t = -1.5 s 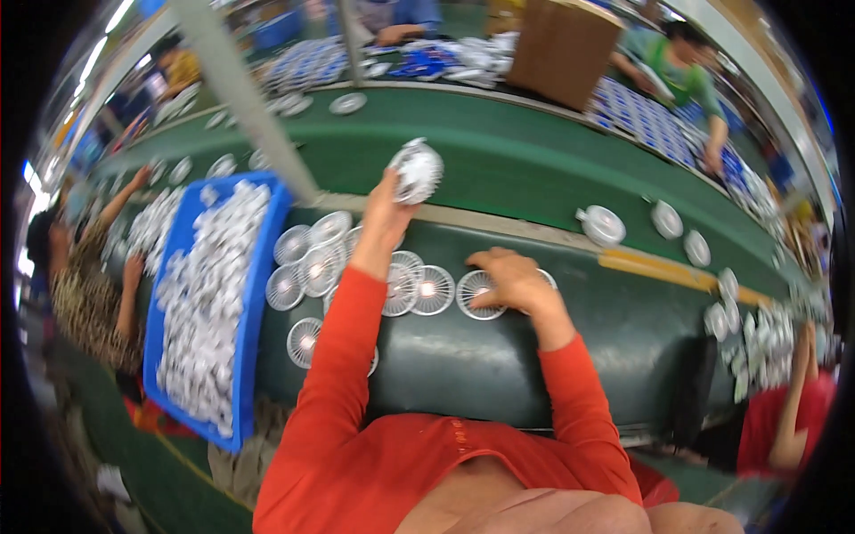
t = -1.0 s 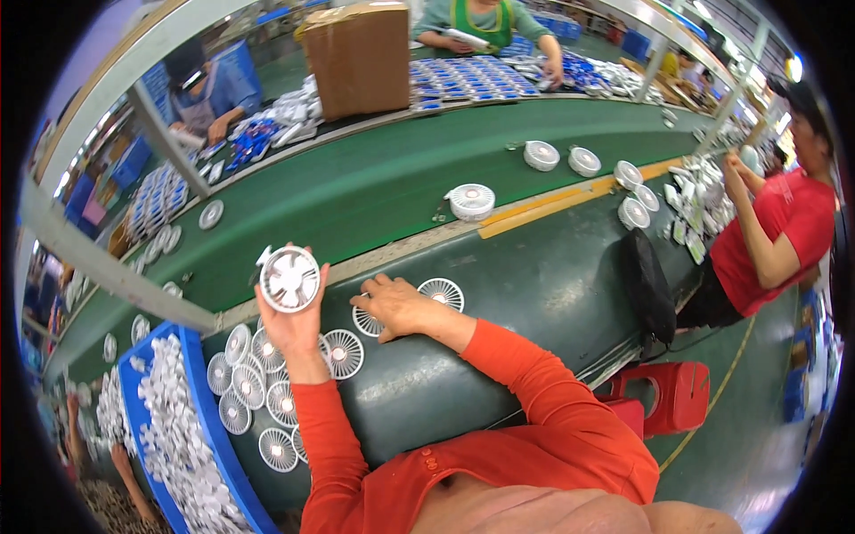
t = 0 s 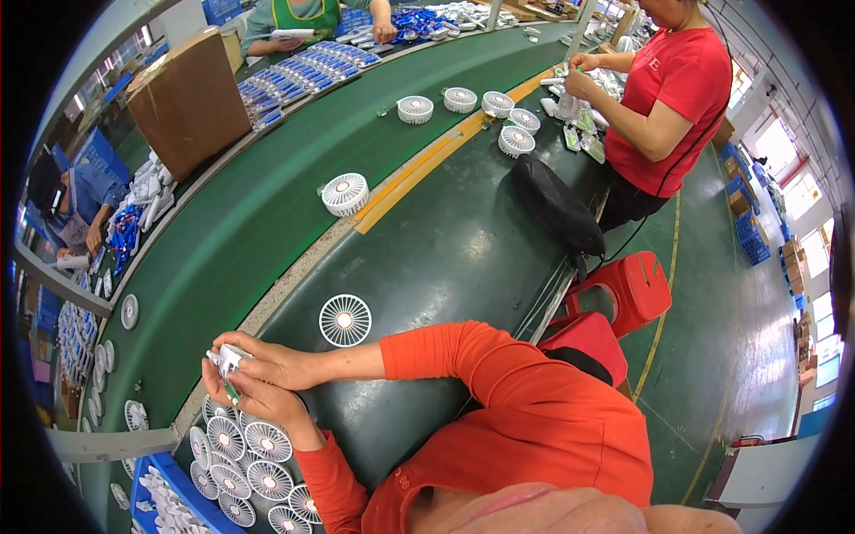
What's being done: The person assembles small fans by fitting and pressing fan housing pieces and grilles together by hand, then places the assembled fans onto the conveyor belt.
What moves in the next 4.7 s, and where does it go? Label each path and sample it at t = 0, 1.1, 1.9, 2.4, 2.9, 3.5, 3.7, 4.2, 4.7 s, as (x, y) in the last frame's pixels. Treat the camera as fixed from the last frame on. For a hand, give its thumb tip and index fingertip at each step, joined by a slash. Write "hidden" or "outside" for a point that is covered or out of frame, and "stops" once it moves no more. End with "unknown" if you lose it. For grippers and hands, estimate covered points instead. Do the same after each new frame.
white fan housing with blades: (232, 363) (338, 185) stops
round white fan grille: (238, 358) (338, 180) stops
white fan housing with blades: (135, 417) (135, 417) (135, 417) (135, 417) (135, 417) (135, 417) (135, 417) (169, 351) (201, 376)
round white fan grille: (345, 320) (348, 315) (306, 266) (287, 286) (287, 287) (288, 287) (295, 272) (294, 279) (245, 320)
left hand: (229, 373)/(210, 359) (342, 326)/(336, 313) (303, 334)/(289, 317) (301, 338)/(286, 321) (302, 338)/(287, 321) (310, 328)/(292, 310) (275, 321)/(258, 307) (183, 331)/(175, 314) (215, 330)/(216, 324)
right hand: (241, 368)/(218, 340) (359, 207)/(361, 183) (310, 299)/(292, 256) (280, 314)/(271, 276) (282, 318)/(270, 276) (292, 305)/(280, 270) (294, 295)/(282, 258) (298, 300)/(283, 265) (264, 343)/(228, 301)

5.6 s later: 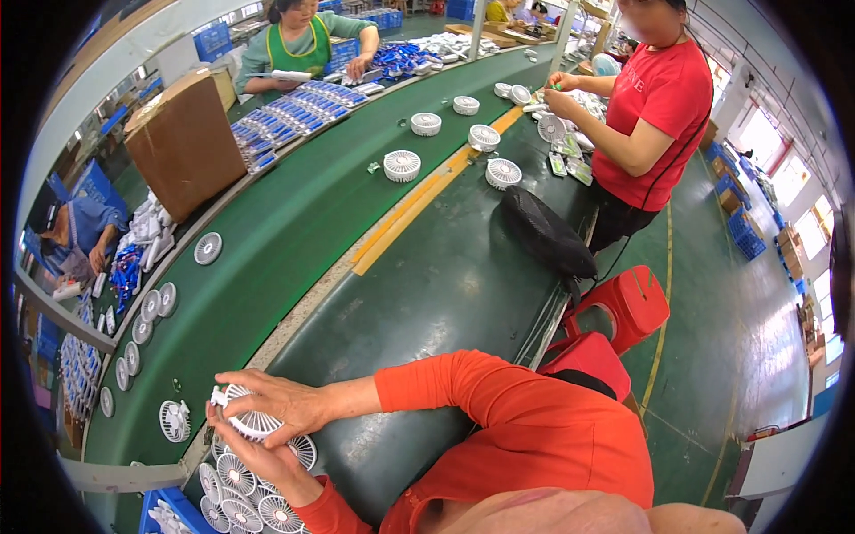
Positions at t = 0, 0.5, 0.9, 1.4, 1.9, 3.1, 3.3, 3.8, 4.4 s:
white fan housing with blades: (248, 414) (253, 421) (257, 418) (250, 423) (255, 416) (314, 206) stops
round white fan grille: (254, 409) (257, 416) (261, 413) (254, 416) (259, 411) (315, 201) stops
round white fan grille: (207, 248) (207, 248) (207, 248) (207, 248) (207, 248) (257, 195) (265, 190) (200, 238) (198, 232)
round white fan grille: (167, 299) (167, 299) (167, 299) (167, 299) (167, 299) (167, 299) (167, 299) (214, 231) (211, 227)
round white fan grille: (151, 306) (151, 306) (151, 306) (151, 306) (151, 306) (151, 306) (151, 306) (151, 306) (210, 225)
left hand: (216, 423)/(209, 399) (214, 436)/(201, 410) (216, 443)/(204, 417) (221, 437)/(205, 422) (216, 427)/(210, 410) (346, 375)/(323, 356) (351, 374)/(330, 354) stops
right hand: (269, 447)/(228, 412) (275, 458)/(222, 408) (271, 453)/(221, 412) (258, 439)/(222, 411) (263, 443)/(225, 408) (269, 213)/(263, 186) (269, 203)/(268, 179) (211, 248)/(205, 226) (215, 239)/(211, 219)

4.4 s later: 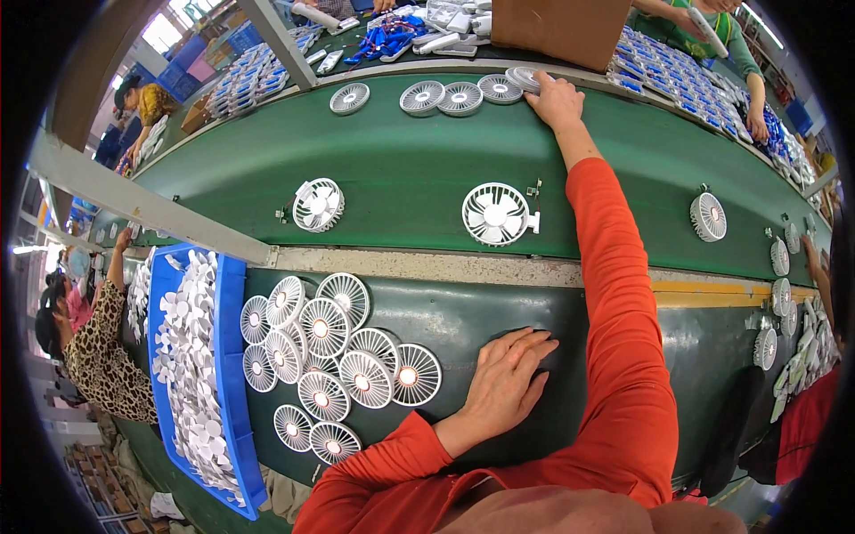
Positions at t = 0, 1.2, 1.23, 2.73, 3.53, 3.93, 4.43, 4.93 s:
white fan housing with blades: (496, 214) (423, 223) (403, 224) (390, 252) (383, 253) (399, 268) (349, 319) (351, 338)
white fan housing with blades: (318, 204) (318, 204) (318, 204) (318, 204) (318, 204) (318, 204) (318, 204) (397, 266)
round white fan grille: (526, 77) (528, 153) (517, 171) (460, 433) stops
round white fan grille: (526, 83) (528, 189) (512, 210) (473, 371) stops
round white fan grille: (524, 80) (524, 174) (511, 194) (517, 335) stops
round white fan grille: (460, 99) (460, 99) (460, 99) (460, 99) (599, 264) (588, 363) stops
round white fan grille: (422, 97) (422, 97) (422, 97) (422, 97) (568, 244) (531, 356) stops
round white fan grille: (350, 99) (350, 99) (350, 99) (443, 91) (539, 193) (551, 207) (499, 259) (447, 299)
left hand: (538, 377)/(550, 344) (417, 202)/(421, 194) (393, 204)/(398, 195) (381, 226)/(389, 217) (377, 222)/(390, 214) (407, 231)/(423, 227) (352, 284)/(365, 274) (376, 257)/(364, 255)
right hand: (526, 97)/(537, 78) (539, 172)/(535, 162) (530, 189)/(523, 178) (445, 106)/(447, 81) (560, 229)/(571, 214) (534, 222)/(551, 180) (497, 287)/(487, 251) (448, 317)/(441, 287)

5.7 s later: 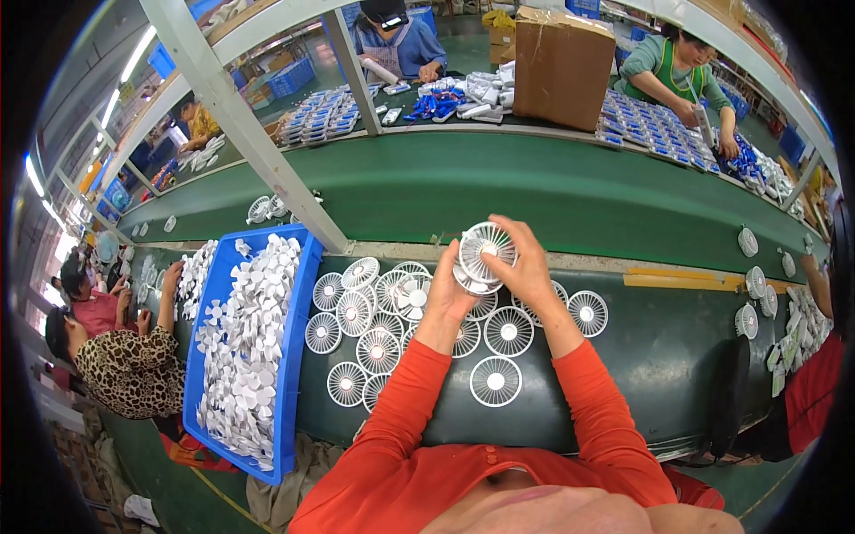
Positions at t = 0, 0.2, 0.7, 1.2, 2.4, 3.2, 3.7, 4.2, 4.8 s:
white fan housing with blades: (415, 296) (415, 296) (415, 296) (415, 296) (415, 280) (479, 254) (455, 265) (444, 265) (600, 222)
white fan housing with blades: (477, 268) (467, 268) (457, 260) (476, 256) (698, 245) stops
white fan housing with blades: hidden hidden (362, 207) (362, 207) (362, 207) (362, 207) (362, 207) (362, 207) (422, 206)
round white fan grille: (477, 299) hidden hidden hidden (474, 287) (488, 253) (458, 265) (451, 267) (606, 220)
round white fan grille: (488, 251) (473, 264) (452, 261) (458, 258) (615, 230) stops
left hand: (450, 239)/(473, 234) (440, 241)/(466, 236) (434, 264)/(428, 238) (454, 258)/(437, 229) (408, 264)/(409, 256) (454, 245)/(468, 234) (435, 238)/(459, 234) (459, 260)/(443, 246) (434, 219)/(413, 198)
right hand: (486, 253)/(493, 217) (475, 267)/(465, 237) (463, 273)/(449, 239) (468, 266)/(456, 231) (484, 324)/(470, 284) (496, 255)/(503, 220) (447, 300)/(461, 242) (467, 260)/(455, 243) (573, 276)/(585, 246)

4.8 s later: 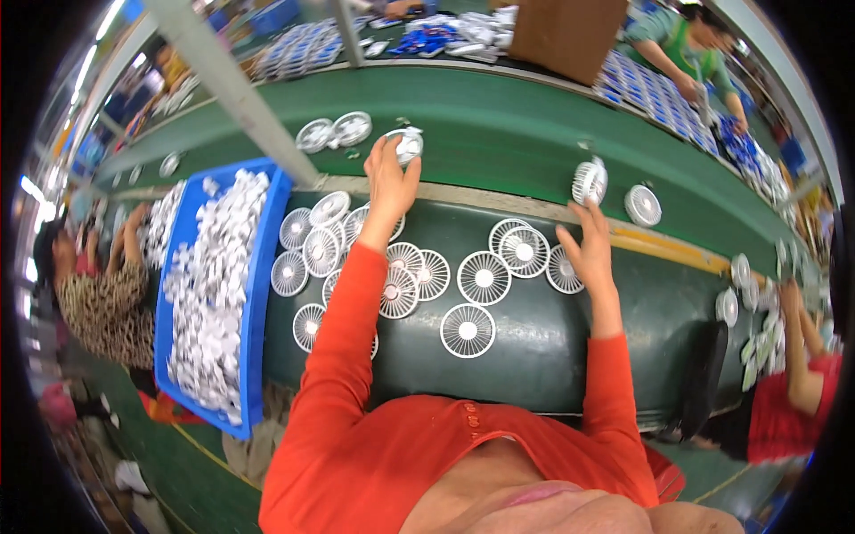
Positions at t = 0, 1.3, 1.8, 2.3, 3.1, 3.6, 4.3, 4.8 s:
white fan housing with blades: (588, 183) (636, 195) (636, 195) (636, 195) (636, 195) (636, 195) hidden hidden
white fan housing with blades: (403, 146) (489, 209) (476, 212) (508, 217) (499, 204) (584, 178) stops
white fan housing with blades: (350, 129) (350, 129) (350, 129) (350, 129) (350, 129) (448, 135) (474, 155) (494, 203)
round white fan grille: (594, 182) (639, 192) (639, 192) (639, 192) (639, 192) (639, 192) hidden hidden
round white fan grille: (566, 268) (491, 206) (480, 212) (517, 221) (506, 205) (587, 175) stops
round white fan grille: (524, 252) (524, 252) (524, 252) (524, 252) (524, 252) (512, 249) (557, 215) (515, 194)
left hand: (415, 161)/(395, 138) (443, 186)/(474, 186) (422, 186)/(446, 174) (473, 218)/(456, 179) (462, 201)/(449, 170) (440, 143)/(454, 119) (459, 154)/(448, 141) (467, 178)/(484, 182)
right hand: (557, 234)/(573, 204) (487, 206)/(492, 173) (443, 249)/(469, 178) (483, 195)/(444, 185) (463, 199)/(475, 176) (512, 270)/(516, 218) (555, 225)/(551, 215) (521, 190)/(524, 163)

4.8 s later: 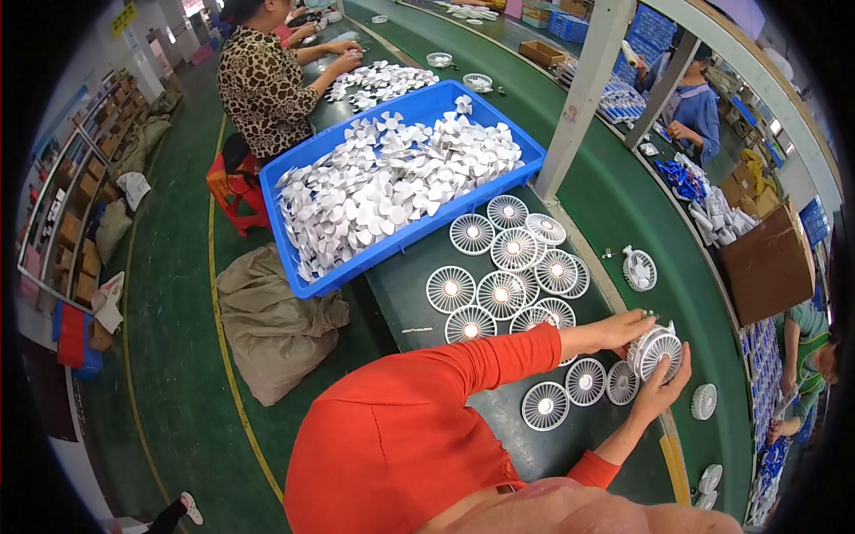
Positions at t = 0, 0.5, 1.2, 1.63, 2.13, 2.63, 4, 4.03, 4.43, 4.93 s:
white fan housing with blades: (651, 351) (646, 342) (654, 346) (655, 350) (729, 425) stops
white fan housing with blades: (639, 270) (639, 270) (639, 270) (639, 270) (663, 327) (650, 300) (633, 349) (633, 348) (642, 358) (680, 361)
round white fan grille: (623, 382) (623, 382) (623, 382) (623, 382) (623, 382) (634, 372) (641, 360) (642, 359) (651, 366) (682, 360)
round white fan grille: (660, 358) (652, 345) (663, 350) (659, 355) (733, 424) stops
left hand: (651, 318)/(651, 329) (651, 326)/(658, 321) (650, 354)/(664, 323) (640, 371)/(663, 336) (663, 320)/(680, 304) (667, 290)/(669, 290) (635, 323)/(646, 333) (635, 324)/(645, 331) (646, 375)/(658, 337) (611, 407)/(633, 387)
right hand: (667, 360)/(684, 345) (633, 364)/(667, 331) (659, 365)/(658, 337) (656, 352)/(643, 336) (640, 389)/(666, 374) (614, 381)/(632, 362) (621, 361)/(660, 345) (622, 362)/(660, 344) (661, 367)/(644, 337) (673, 374)/(688, 379)

